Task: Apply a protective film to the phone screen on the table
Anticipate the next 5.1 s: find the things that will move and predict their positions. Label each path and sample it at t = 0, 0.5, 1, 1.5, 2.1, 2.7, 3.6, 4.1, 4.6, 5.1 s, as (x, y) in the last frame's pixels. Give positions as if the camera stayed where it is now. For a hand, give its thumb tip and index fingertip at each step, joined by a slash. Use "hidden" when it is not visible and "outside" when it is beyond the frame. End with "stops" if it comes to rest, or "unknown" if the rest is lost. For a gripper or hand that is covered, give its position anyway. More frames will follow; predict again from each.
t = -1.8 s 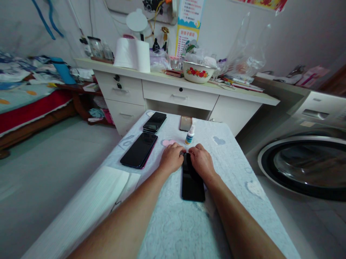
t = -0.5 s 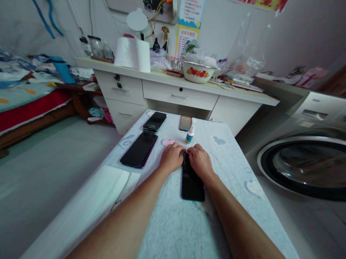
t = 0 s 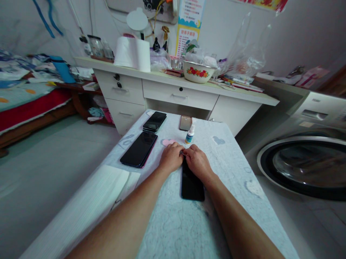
right hand: (187, 155)/(183, 156) (192, 151)/(188, 153) (188, 154)/(184, 155) (189, 153)/(184, 153) (187, 154)/(183, 155) (188, 153)/(183, 155) (188, 154)/(184, 156) (189, 155)/(185, 157) (189, 163)/(185, 165) (190, 159)/(187, 162)

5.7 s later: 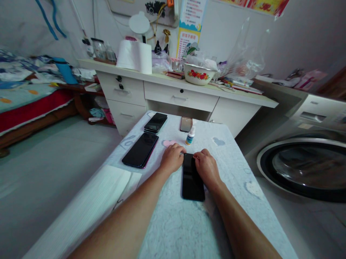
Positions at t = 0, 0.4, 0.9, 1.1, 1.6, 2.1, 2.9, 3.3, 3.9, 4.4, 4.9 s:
right hand: (197, 157)/(193, 158) (191, 158)/(188, 161) (199, 157)/(196, 158) (202, 156)/(198, 158) (195, 161)/(191, 163) (196, 161)/(192, 163) (204, 159)/(200, 160) (200, 159)/(196, 160) (198, 159)/(195, 160) (203, 158)/(200, 159) (202, 159)/(199, 160)

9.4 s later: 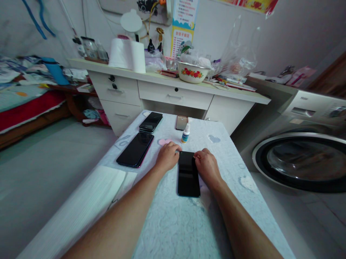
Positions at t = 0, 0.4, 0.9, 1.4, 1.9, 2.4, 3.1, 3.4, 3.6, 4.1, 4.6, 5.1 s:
right hand: (197, 157)/(193, 158) (197, 157)/(193, 158) (196, 157)/(192, 158) (198, 156)/(194, 158) (198, 156)/(194, 158) (196, 160)/(191, 160) (196, 157)/(193, 158) (197, 156)/(193, 157) (198, 156)/(194, 157) (197, 157)/(194, 158) (198, 163)/(195, 164) (198, 167)/(194, 167)

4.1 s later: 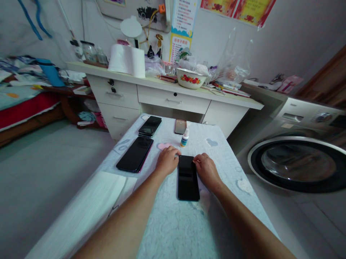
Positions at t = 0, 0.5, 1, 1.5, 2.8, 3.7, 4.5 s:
right hand: (196, 161)/(193, 163) (198, 167)/(195, 168) (198, 171)/(194, 171) (197, 168)/(194, 168) (196, 172)/(192, 172) (197, 167)/(194, 168) (195, 171)/(192, 171)

